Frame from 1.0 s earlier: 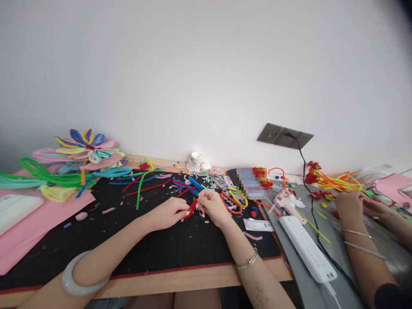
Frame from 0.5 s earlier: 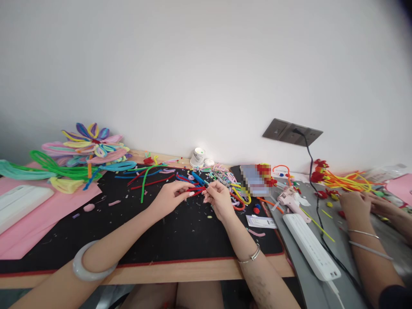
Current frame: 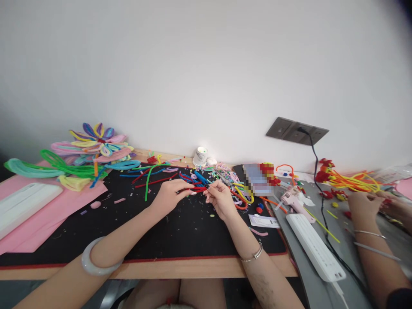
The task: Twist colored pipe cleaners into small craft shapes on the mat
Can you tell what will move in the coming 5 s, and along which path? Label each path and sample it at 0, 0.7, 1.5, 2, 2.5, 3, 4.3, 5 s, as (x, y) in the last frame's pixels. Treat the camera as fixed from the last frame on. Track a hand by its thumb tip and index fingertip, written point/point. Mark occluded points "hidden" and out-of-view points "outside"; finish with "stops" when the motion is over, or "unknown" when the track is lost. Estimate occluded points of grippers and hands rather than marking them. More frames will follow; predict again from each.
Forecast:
red pipe cleaner: (198, 190) (196, 191) (191, 182) (199, 194) (199, 189) (198, 192) (195, 187) (195, 186)
left hand: (193, 191)/(195, 189) (191, 182)/(193, 187) (186, 188)/(182, 192) (195, 191)/(195, 193) (189, 186)/(195, 181) (191, 189)/(187, 186) (189, 189)/(191, 186) (191, 192)/(194, 192)
right hand: (208, 186)/(212, 189) (202, 190)/(204, 193) (208, 185)/(208, 190) (206, 186)/(201, 191) (200, 192)/(200, 202) (200, 196)/(199, 205) (197, 192)/(195, 200) (198, 191)/(198, 198)

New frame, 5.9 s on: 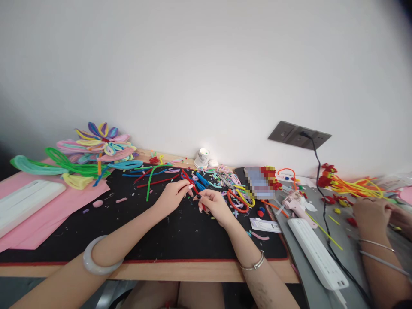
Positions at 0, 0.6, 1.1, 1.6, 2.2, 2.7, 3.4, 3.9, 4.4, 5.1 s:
red pipe cleaner: (195, 188) (195, 187) (193, 190) (195, 194) (196, 202) (199, 198) (200, 191) stops
left hand: (192, 186)/(192, 195) (193, 188)/(194, 196) (191, 183)/(185, 195) (194, 194)/(183, 203) (194, 204)/(182, 212) (197, 200)/(187, 209) (197, 195)/(189, 202) (196, 195)/(189, 202) (194, 192)/(191, 199) (194, 192)/(190, 200)
right hand: (199, 196)/(196, 199) (200, 195)/(196, 200) (200, 197)/(200, 190) (204, 192)/(203, 191) (200, 196)/(197, 194) (204, 191)/(204, 194) (209, 187)/(210, 190) (209, 187)/(210, 191) (213, 185)/(213, 188) (209, 188)/(208, 184)

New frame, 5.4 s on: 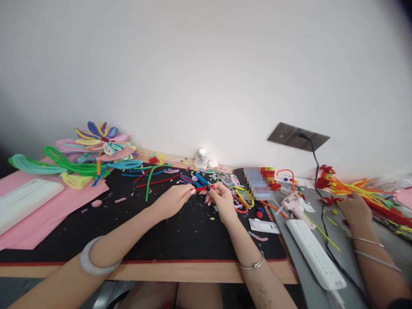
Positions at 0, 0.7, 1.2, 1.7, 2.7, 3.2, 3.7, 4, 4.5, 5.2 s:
left hand: (194, 190)/(192, 199) (195, 193)/(200, 194) (196, 188)/(195, 192) (198, 191)/(195, 195) (197, 189)/(193, 195) (197, 190)/(193, 194) (197, 194)/(198, 195) (193, 190)/(194, 193) (192, 189)/(190, 197) (198, 196)/(193, 201)
right hand: (209, 188)/(210, 190) (205, 192)/(205, 193) (205, 192)/(203, 193) (205, 191)/(204, 191) (204, 196)/(198, 192) (202, 196)/(197, 190) (205, 192)/(203, 193) (203, 195)/(202, 195) (202, 196)/(201, 197) (200, 198)/(197, 196)

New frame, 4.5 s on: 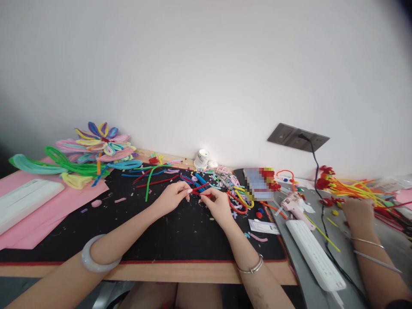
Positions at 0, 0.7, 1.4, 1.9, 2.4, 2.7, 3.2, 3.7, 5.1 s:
left hand: (192, 189)/(189, 197) (198, 196)/(193, 202) (198, 199)/(194, 205) (198, 200)/(195, 205) (196, 196)/(193, 202) (195, 192)/(192, 199) (194, 192)/(190, 200) (197, 194)/(196, 199) (196, 193)/(200, 190)
right hand: (202, 196)/(201, 197) (200, 198)/(197, 196) (199, 196)/(202, 200) (201, 196)/(203, 201) (203, 193)/(202, 199) (203, 194)/(203, 202) (208, 189)/(208, 199) (203, 193)/(204, 193) (198, 202)/(198, 195)

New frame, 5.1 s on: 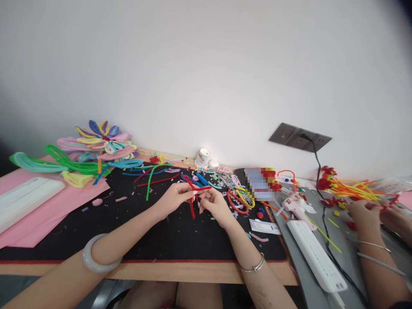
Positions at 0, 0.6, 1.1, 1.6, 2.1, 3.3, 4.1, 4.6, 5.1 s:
red pipe cleaner: (195, 194) (198, 201) (200, 203) (195, 191) (195, 189) (199, 193) (196, 189) (200, 195) (200, 195)
left hand: (198, 193)/(202, 190) (200, 193)/(201, 195) (201, 200)/(197, 203) (196, 188)/(190, 192) (194, 187)/(190, 192) (198, 191)/(193, 199) (195, 186)/(191, 194) (200, 198)/(199, 202) (199, 197)/(197, 201)
right hand: (200, 201)/(200, 194) (204, 194)/(203, 192) (206, 193)/(204, 191) (199, 197)/(204, 193) (201, 199)/(198, 195) (206, 192)/(207, 199) (205, 192)/(204, 192) (208, 191)/(206, 193) (207, 194)/(204, 189)

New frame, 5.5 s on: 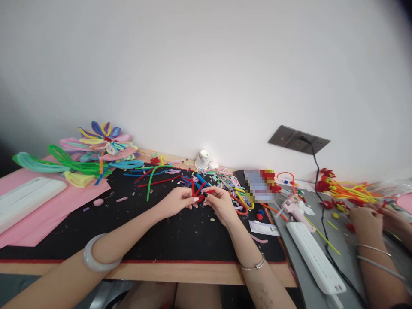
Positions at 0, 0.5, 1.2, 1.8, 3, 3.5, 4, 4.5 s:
red pipe cleaner: (199, 196) (201, 196) (201, 198) (201, 196) (200, 205) (201, 201) (201, 196) (199, 195)
left hand: (200, 198)/(197, 203) (201, 202)/(200, 206) (203, 205)/(201, 209) (202, 202)/(201, 204) (202, 210)/(194, 220) (201, 205)/(193, 215) (198, 192)/(196, 200) (196, 190)/(192, 203)
right hand: (206, 195)/(204, 190) (207, 193)/(209, 195) (208, 191)/(209, 192) (209, 190)/(209, 188) (201, 199)/(202, 200) (206, 193)/(207, 196) stops

